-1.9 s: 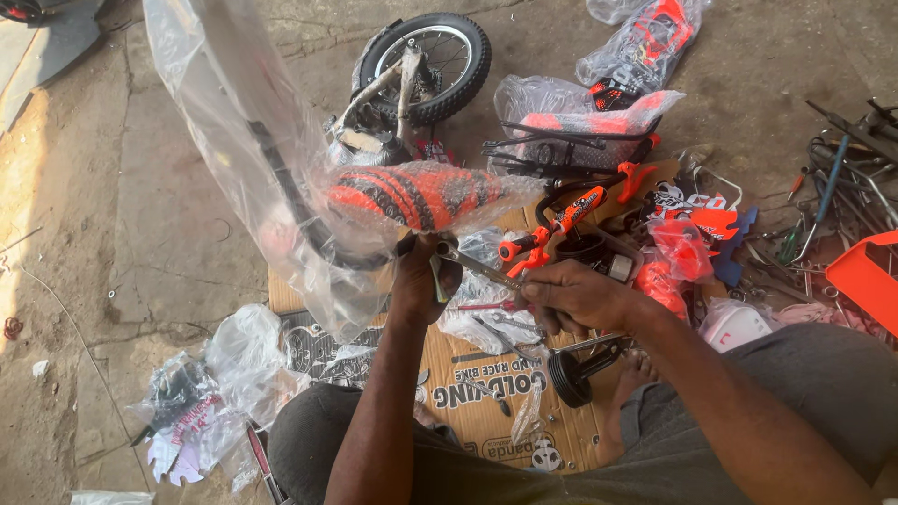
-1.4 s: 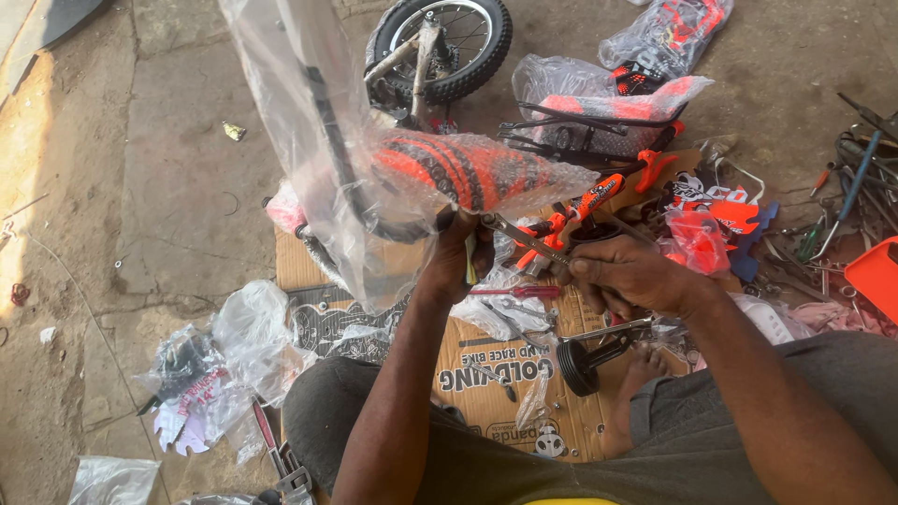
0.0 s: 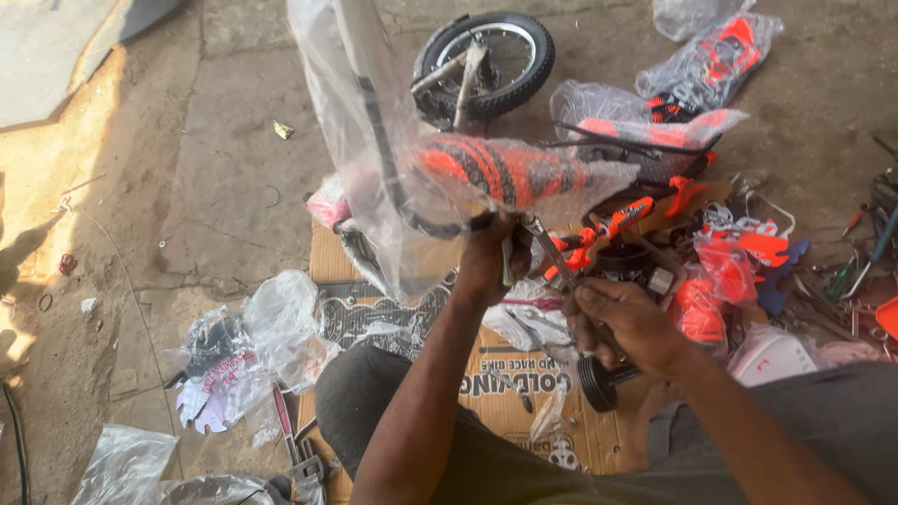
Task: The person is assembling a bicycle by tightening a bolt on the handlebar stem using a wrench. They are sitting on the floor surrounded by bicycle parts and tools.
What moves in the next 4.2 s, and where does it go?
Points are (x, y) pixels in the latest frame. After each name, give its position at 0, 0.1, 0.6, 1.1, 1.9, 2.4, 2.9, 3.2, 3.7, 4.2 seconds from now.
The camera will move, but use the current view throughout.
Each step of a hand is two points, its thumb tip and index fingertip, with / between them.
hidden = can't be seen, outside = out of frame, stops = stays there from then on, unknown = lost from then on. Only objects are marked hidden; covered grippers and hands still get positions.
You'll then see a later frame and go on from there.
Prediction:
orange and black bicycle saddle with backrest in plastic wrap: (456, 171) (459, 173) (479, 161) (452, 169) (421, 160) (460, 164) (435, 155) (460, 156) (469, 169) (461, 169)
metal ring wrench: (564, 274) (575, 262) (551, 282) (519, 300) (520, 270) (588, 234) (578, 246) (609, 242) (572, 266) (567, 306)
left hand: (503, 213)/(519, 231) (511, 215)/(526, 231) (525, 217)/(536, 223) (510, 218)/(514, 224) (495, 212)/(498, 223) (526, 204)/(530, 222) (487, 185)/(507, 199) (508, 192)/(529, 217) (519, 221)/(531, 237) (511, 211)/(531, 228)
right hand: (582, 293)/(572, 317) (601, 275)/(598, 303) (550, 301)/(543, 309) (532, 301)/(506, 311) (530, 290)/(516, 305) (606, 234)/(611, 255) (588, 258)/(578, 268) (619, 239)/(613, 269) (578, 284)/(571, 300) (580, 318)/(561, 338)

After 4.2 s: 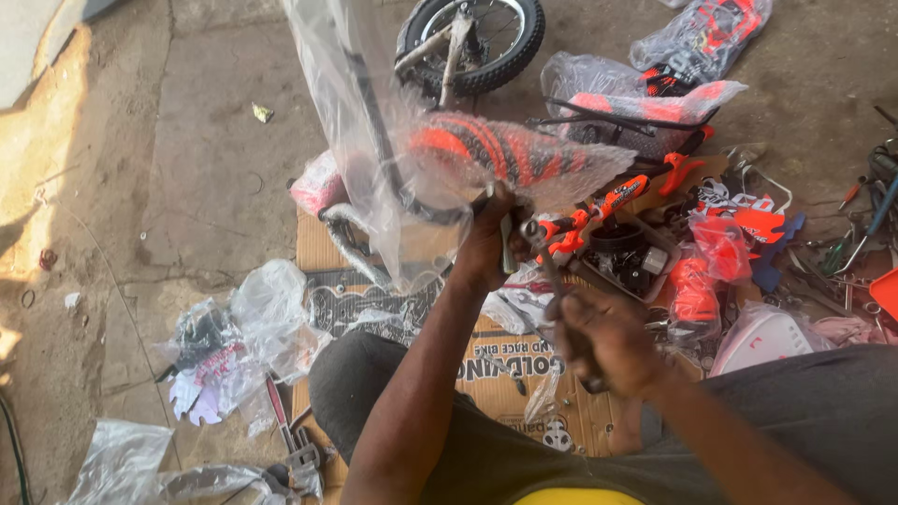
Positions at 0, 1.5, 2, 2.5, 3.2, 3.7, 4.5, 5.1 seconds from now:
orange and black bicycle saddle with backrest in plastic wrap: (446, 151) (446, 150) (470, 161) (448, 155) (464, 166) (436, 159) (458, 172) (394, 163)
metal ring wrench: (558, 292) (594, 244) (517, 282) (573, 255) (512, 287) (565, 272) (594, 262) (483, 282)
left hand: (500, 195)/(521, 211) (498, 192)/(520, 218) (530, 196)/(535, 212) (501, 197)/(513, 221) (526, 216)/(527, 217) (486, 201)/(507, 213) (514, 223)/(522, 228) (468, 202)/(470, 211)
right hand: (571, 304)/(552, 325) (609, 253)/(613, 276) (527, 284)/(507, 291) (587, 266)/(584, 286) (524, 294)/(504, 302) (580, 280)/(569, 300) (609, 275)/(615, 298) (497, 300)/(471, 323)

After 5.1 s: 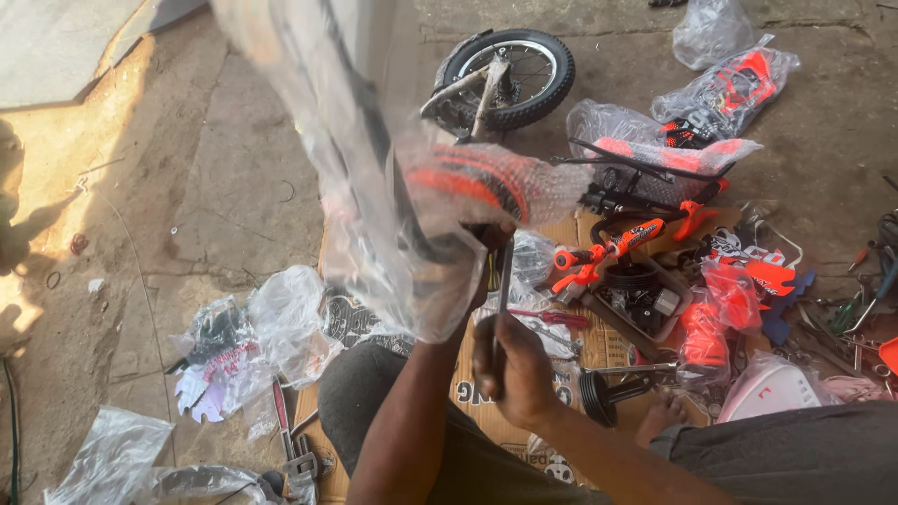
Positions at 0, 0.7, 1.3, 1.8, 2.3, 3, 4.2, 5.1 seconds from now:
orange and black bicycle saddle with backrest in plastic wrap: (428, 182) (464, 187) (480, 200) (498, 189) (451, 181) (475, 195) (511, 199) (473, 179)
metal ring wrench: (502, 302) (585, 290) (582, 293) (550, 312) (568, 301) (560, 308) (598, 301) (587, 321)
left hand: (494, 225)/(494, 234) (506, 228)/(517, 240) (517, 250)/(525, 264) (551, 243)/(539, 238) (501, 219)/(519, 243) (518, 253)/(524, 262) (544, 254)/(545, 268) (504, 214)/(516, 230)
right hand: (515, 320)/(487, 341) (610, 303)/(601, 330) (608, 310)/(589, 328) (550, 323)/(531, 336) (583, 321)/(567, 340) (558, 328)/(548, 344) (610, 311)/(598, 328) (588, 319)/(566, 335)

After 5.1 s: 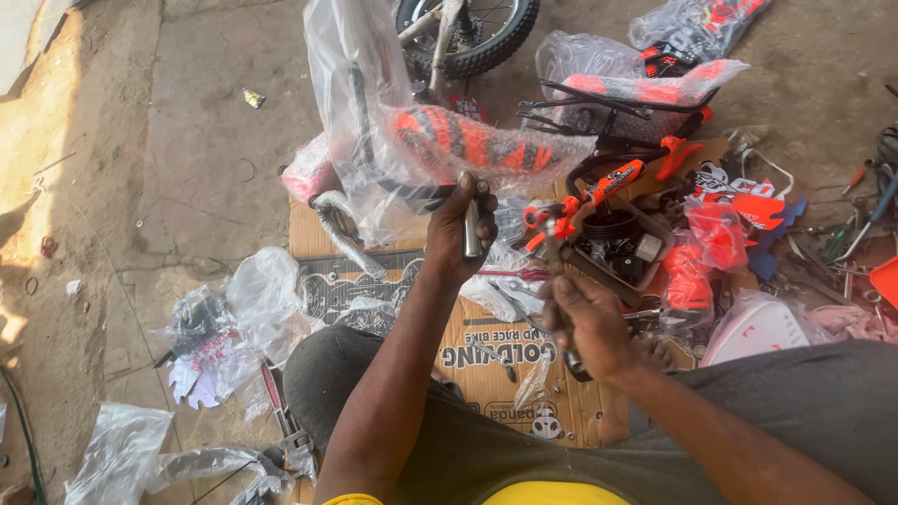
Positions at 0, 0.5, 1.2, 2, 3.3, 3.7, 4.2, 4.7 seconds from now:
orange and black bicycle saddle with backrest in plastic wrap: (428, 140) (458, 145) (449, 148) (444, 146) (469, 160) (443, 168) (425, 139) (601, 152)
metal ring wrench: (558, 281) (585, 253) (541, 250) (535, 254) (573, 242) (545, 253) (535, 263) (659, 238)
left hand: (465, 176)/(480, 191) (493, 189)/(504, 201) (502, 199)/(504, 207) (501, 201)/(496, 192) (519, 220)/(517, 226) (507, 222)/(506, 226) (489, 214)/(481, 200) (577, 224)/(580, 226)
right hand: (559, 279)/(539, 297) (590, 253)/(567, 266) (551, 254)/(542, 268) (540, 262)/(533, 279) (584, 250)/(581, 261) (538, 264)/(536, 278) (521, 269)/(522, 278) (628, 185)/(631, 175)

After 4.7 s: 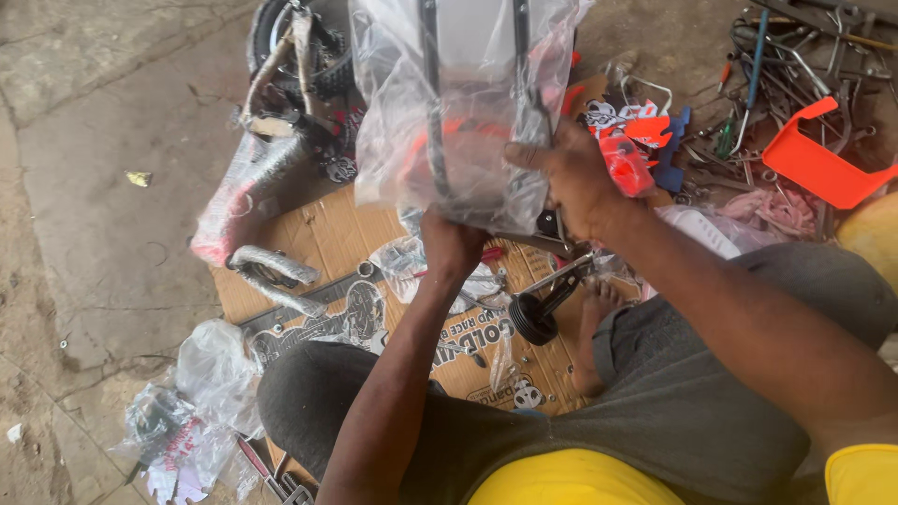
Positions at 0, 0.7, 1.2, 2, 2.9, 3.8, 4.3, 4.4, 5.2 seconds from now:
orange and black bicycle saddle with backrest in plastic wrap: (463, 133) (683, 111) (630, 76) (630, 89) stops
metal ring wrench: (566, 189) (714, 102) (645, 152) (533, 231) hidden hidden hidden hidden hidden
black training wheel with bracket: (536, 316) (536, 316) (536, 316) (536, 316) (537, 317) (512, 254) (545, 180) (563, 136) (583, 135)
left hand: (486, 202)/(490, 202) (519, 200)/(505, 179) (480, 212)/(468, 192) (495, 249)/(489, 234) (481, 271)/(475, 254) (504, 272)/(498, 252) (515, 275)/(506, 243) (516, 276)/(507, 242) (551, 280)/(554, 253)
right hand: (508, 153)/(511, 142) (714, 61)/(714, 63) (652, 70)/(648, 67) (501, 211)/(501, 206) (549, 266)/(553, 259) (547, 212)/(549, 207) (604, 179)/(614, 174) (626, 175)/(634, 169) (554, 239)/(550, 229)

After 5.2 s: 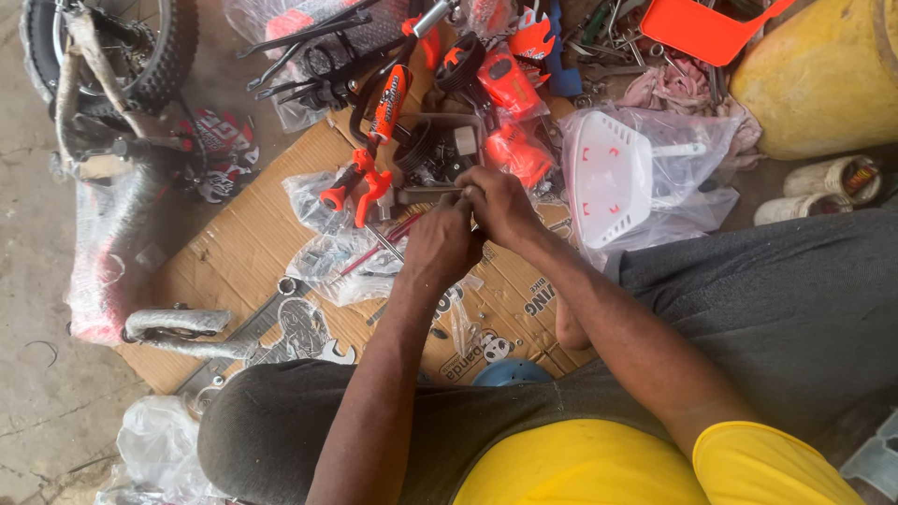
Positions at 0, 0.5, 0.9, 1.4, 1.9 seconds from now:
left hand: (480, 232)/(473, 203) (492, 224)/(486, 201) (465, 176)/(460, 152) (415, 131)/(379, 117) (458, 141)/(424, 119)
right hand: (469, 188)/(462, 179) (493, 181)/(483, 175) (463, 137)/(451, 126) (371, 120)/(361, 112) (421, 134)/(403, 114)

